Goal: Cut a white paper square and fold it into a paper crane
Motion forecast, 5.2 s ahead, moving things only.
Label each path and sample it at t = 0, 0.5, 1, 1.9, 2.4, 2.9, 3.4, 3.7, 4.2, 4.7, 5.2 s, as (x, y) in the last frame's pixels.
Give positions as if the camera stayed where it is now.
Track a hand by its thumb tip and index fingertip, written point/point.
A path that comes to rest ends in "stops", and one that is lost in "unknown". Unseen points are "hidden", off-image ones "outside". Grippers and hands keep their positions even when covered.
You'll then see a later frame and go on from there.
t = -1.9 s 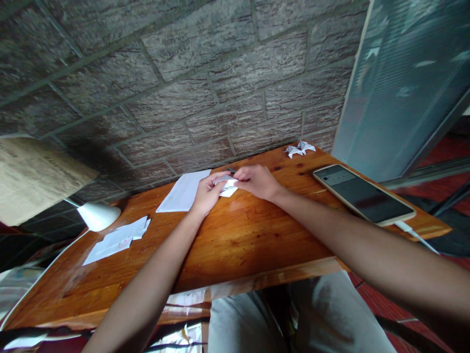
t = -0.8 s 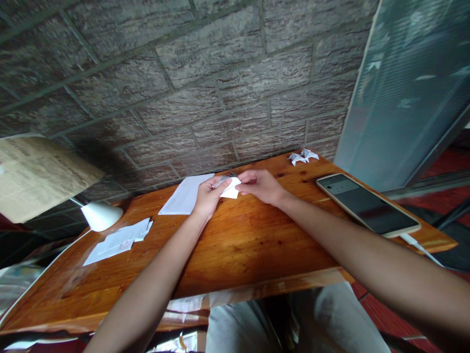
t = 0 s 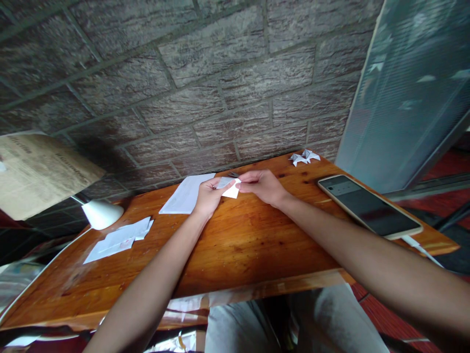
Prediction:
partly folded white paper crane: (231, 187) (232, 186) (235, 182) (236, 180) (235, 171) (229, 180) (228, 181) (229, 183) (229, 181) (230, 182) (233, 183)
left hand: (235, 183)/(233, 180) (236, 185)/(235, 178) (229, 177)/(230, 175) (223, 173)/(222, 170) (228, 172)/(226, 173) (227, 175)/(218, 167) (233, 178)/(222, 167) (234, 180)/(226, 168) stops
right hand: (236, 188)/(236, 182) (236, 180)/(237, 179) (243, 175)/(240, 175) (241, 175)/(240, 174) (243, 172)/(243, 171) (238, 183)/(233, 176) (233, 182)/(232, 180) (233, 182)/(231, 181) (234, 181)/(231, 179) (235, 181)/(233, 182) (238, 181)/(234, 181)

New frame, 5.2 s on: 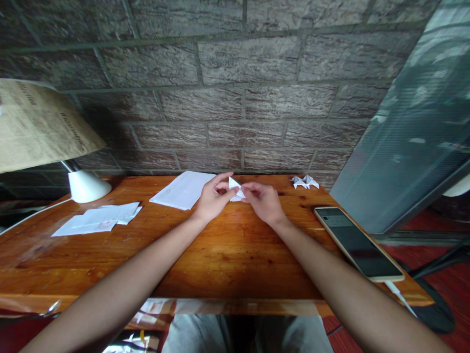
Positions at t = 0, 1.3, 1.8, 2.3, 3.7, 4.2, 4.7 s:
left hand: (239, 189)/(235, 173) (240, 188)/(235, 178) (241, 189)/(236, 177) (241, 189)/(235, 176) (235, 183)/(234, 176) (233, 182)/(236, 180) (235, 179)/(235, 180)

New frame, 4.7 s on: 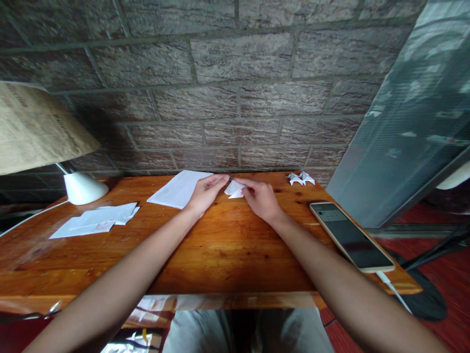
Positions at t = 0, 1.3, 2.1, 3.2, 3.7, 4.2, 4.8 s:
left hand: (231, 177)/(231, 178) (232, 182)/(232, 175) (239, 189)/(236, 185) (235, 181)/(234, 179) stops
right hand: (244, 188)/(231, 179) (239, 182)/(239, 175) (240, 184)/(238, 178) (242, 181)/(241, 173) (240, 181)/(239, 177) (241, 179)/(241, 177) (240, 182)/(237, 182)

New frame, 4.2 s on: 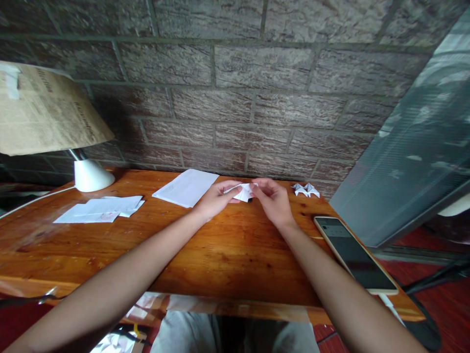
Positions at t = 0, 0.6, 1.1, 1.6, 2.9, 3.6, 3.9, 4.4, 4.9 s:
left hand: (244, 188)/(245, 185) (245, 188)/(247, 186) (245, 190)/(248, 188) (244, 189)/(249, 183) (237, 195)/(245, 188) (237, 194)/(245, 189) (237, 196)/(246, 190) (241, 194)/(247, 188) (242, 193)/(243, 187)
right hand: (250, 185)/(250, 183) (248, 188)/(245, 188) (248, 190)/(246, 189) (253, 186)/(251, 183) (245, 191)/(244, 192) stops

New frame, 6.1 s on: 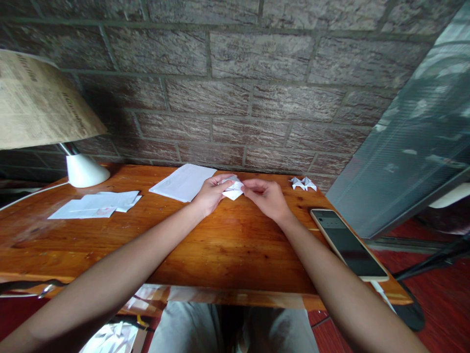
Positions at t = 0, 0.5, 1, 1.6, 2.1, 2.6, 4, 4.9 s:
left hand: (237, 181)/(236, 177) (238, 182)/(235, 177) (237, 183)/(236, 178) (239, 185)/(238, 183) (241, 188)/(240, 184) (240, 191)/(241, 184) (242, 183)/(245, 181) (244, 185)/(244, 181)
right hand: (242, 188)/(239, 185) (242, 186)/(238, 187) (242, 185)/(239, 189) (242, 185)/(241, 190) (242, 186)/(240, 188) (244, 185)/(242, 187) (252, 184)/(244, 181) (250, 182)/(247, 173)

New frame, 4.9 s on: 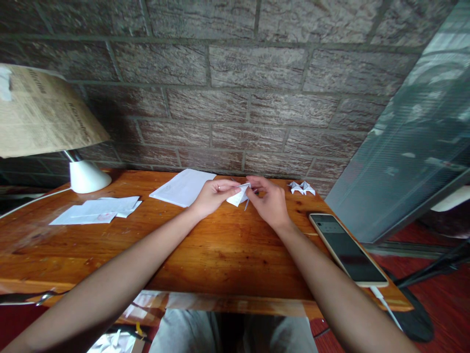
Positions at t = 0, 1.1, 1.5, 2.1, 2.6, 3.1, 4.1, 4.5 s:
right hand: (248, 187)/(245, 178) (242, 187)/(241, 180) (239, 193)/(239, 182) (239, 191)/(234, 184) (242, 189)/(240, 183) (241, 190)/(239, 191) (237, 196)/(237, 195) (237, 196)/(238, 196)

